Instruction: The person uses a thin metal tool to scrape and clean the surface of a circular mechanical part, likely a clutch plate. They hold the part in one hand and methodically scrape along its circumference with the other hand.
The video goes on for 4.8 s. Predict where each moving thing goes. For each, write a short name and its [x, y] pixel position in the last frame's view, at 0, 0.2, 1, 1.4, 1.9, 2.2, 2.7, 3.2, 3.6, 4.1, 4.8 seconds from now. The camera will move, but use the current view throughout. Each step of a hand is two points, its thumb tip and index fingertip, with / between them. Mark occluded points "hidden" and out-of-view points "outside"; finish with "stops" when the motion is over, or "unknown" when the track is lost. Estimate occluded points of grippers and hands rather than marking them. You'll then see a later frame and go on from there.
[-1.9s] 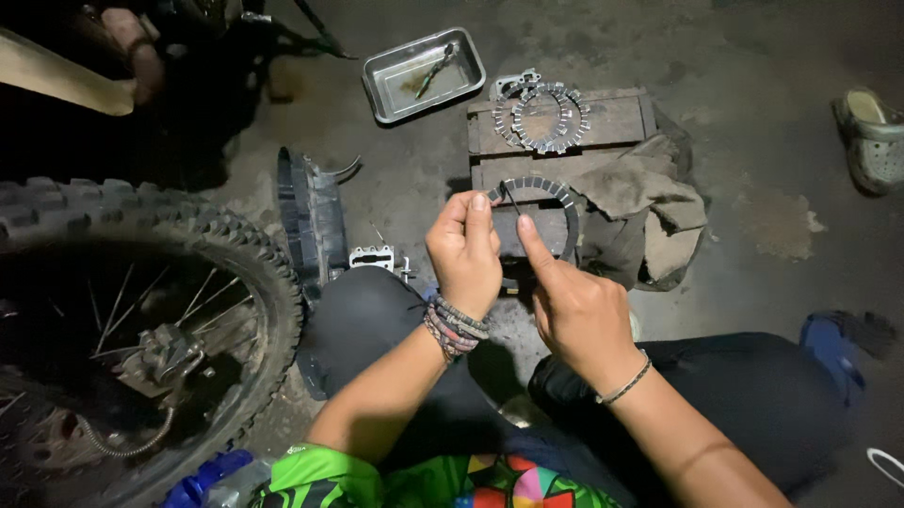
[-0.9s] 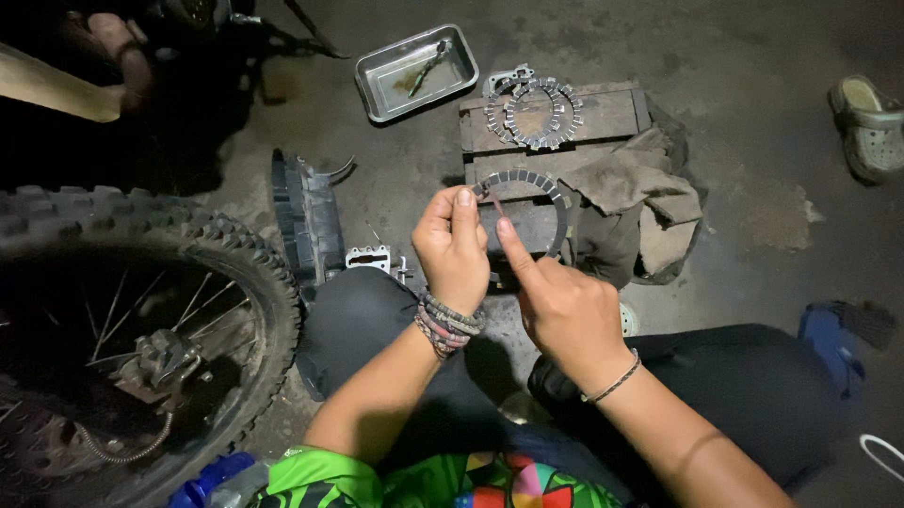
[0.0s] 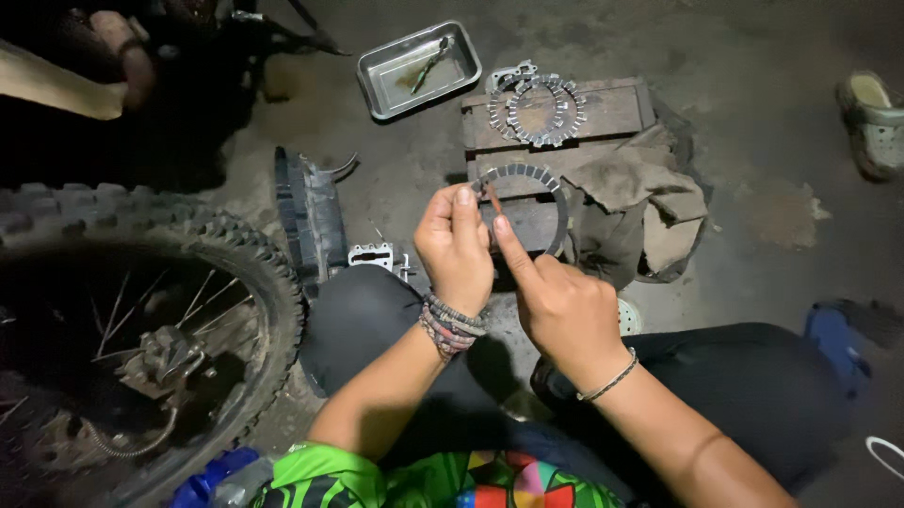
left hand: [463, 194]/[482, 196] [462, 194]/[482, 195] [461, 193]/[480, 194] [461, 195]/[480, 197] [445, 186]/[464, 186] [460, 191]/[477, 190] [460, 193]/[481, 193] [466, 193]/[485, 194] [462, 187]/[481, 191] [472, 194]/[491, 200] [468, 192]/[485, 194]

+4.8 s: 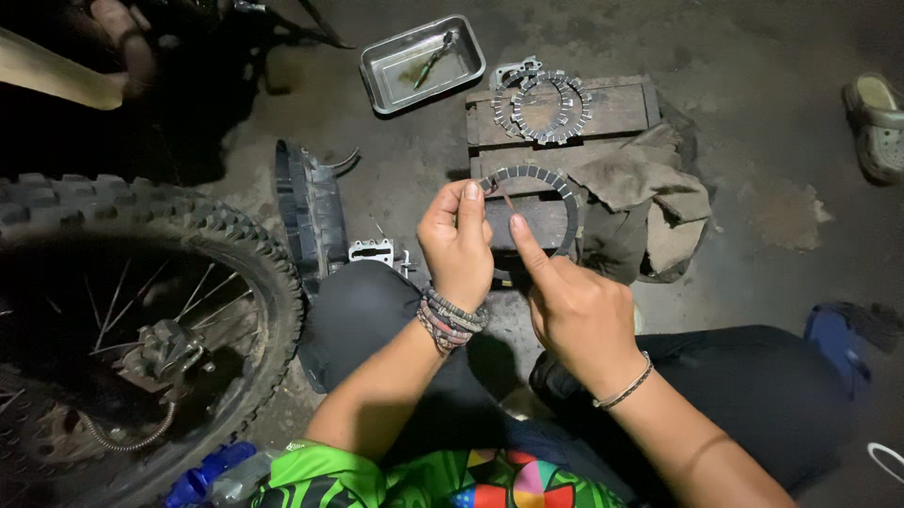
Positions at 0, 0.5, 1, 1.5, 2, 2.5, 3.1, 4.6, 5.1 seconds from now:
dark ring-shaped clutch friction plate: [524, 219] [526, 218] [523, 217] [520, 218] [516, 215] [524, 221] [525, 223] [550, 239] [541, 255]
thin rusty metal scraper blade: [510, 207] [509, 207] [508, 205] [506, 207] [512, 211] [515, 205] [517, 207] [669, 216] [610, 208]
left hand: [472, 189]/[490, 191] [472, 193]/[490, 196] [468, 188]/[484, 191] [462, 190]/[481, 195] [457, 186]/[476, 190] [470, 188]/[489, 193] [472, 189]/[491, 196] [541, 140]/[563, 182] [552, 160]/[557, 206]
right hand: [548, 275]/[508, 225] [546, 276]/[507, 221] [548, 276]/[507, 223] [539, 282]/[503, 225] [546, 288]/[515, 225] [551, 280]/[519, 220] [544, 280]/[515, 215] [666, 188]/[644, 176] [584, 228]/[590, 233]

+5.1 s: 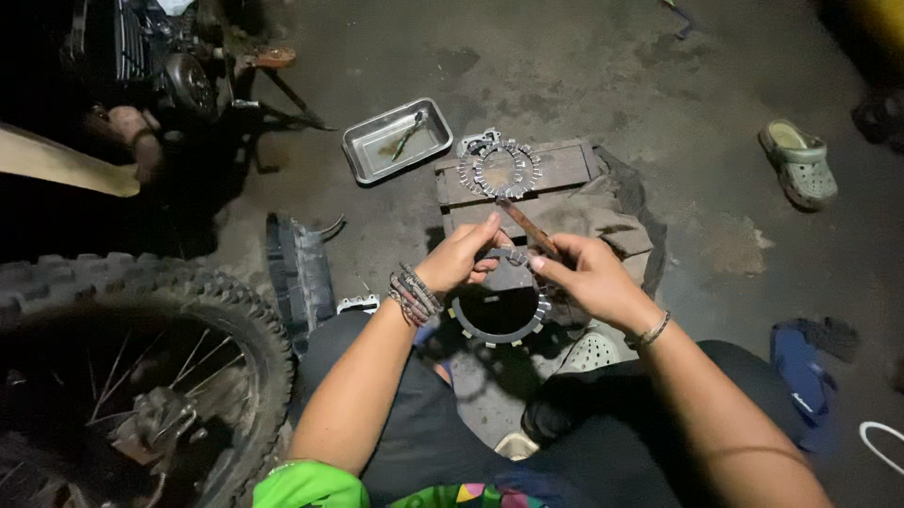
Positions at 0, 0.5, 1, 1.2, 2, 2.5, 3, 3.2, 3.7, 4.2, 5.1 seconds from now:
dark ring-shaped clutch friction plate: [499, 295] [528, 207] [507, 210] [507, 224] [506, 196] [466, 185] [462, 182] [461, 180] [440, 174] [437, 169] [446, 170]
thin rusty metal scraper blade: [551, 250] [602, 231] [593, 241] [590, 241] [573, 249] [560, 233] [520, 225] [518, 226] stops
left hand: [498, 214]/[508, 252] [483, 209]/[497, 208] [467, 206]/[477, 203] [472, 206]/[485, 211] [533, 248]/[541, 257] [491, 226]/[507, 240] [485, 225]/[497, 240] [486, 226]/[496, 239] [471, 216]/[488, 233] [463, 219]/[479, 238] [469, 218]/[483, 239]
right hand: [531, 268]/[537, 272] [584, 217]/[588, 223] [575, 229]/[570, 232] [570, 231]/[568, 243] [559, 234]/[553, 250] [577, 263]/[560, 216] [571, 281]/[532, 239] [565, 288]/[530, 240] [562, 282]/[524, 238] [564, 287]/[528, 240] [570, 290]/[529, 240]

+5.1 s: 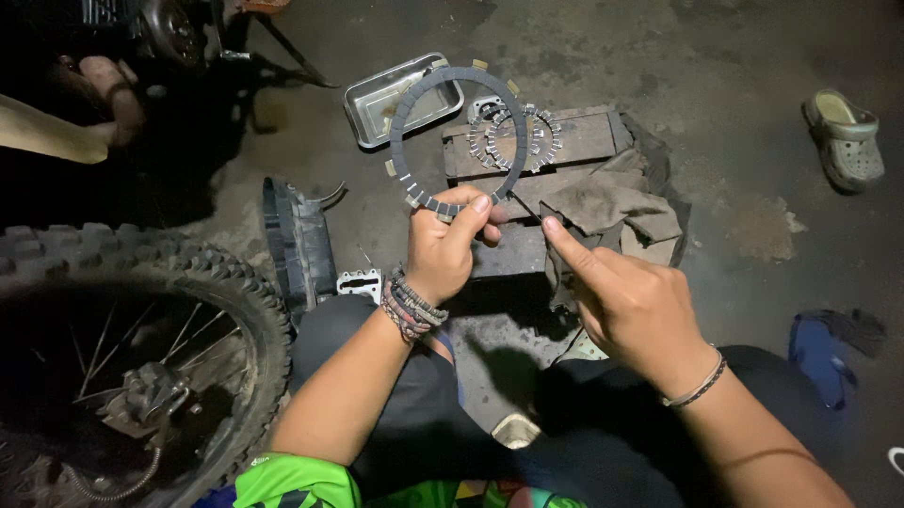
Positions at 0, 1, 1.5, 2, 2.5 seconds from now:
thin rusty metal scraper blade: [534, 214] [528, 217] [536, 215] [535, 217] [556, 214]
right hand: [594, 283]/[552, 226] [593, 280]/[546, 229] [594, 276]/[555, 227] [585, 277]/[552, 227] [612, 293]/[574, 224]

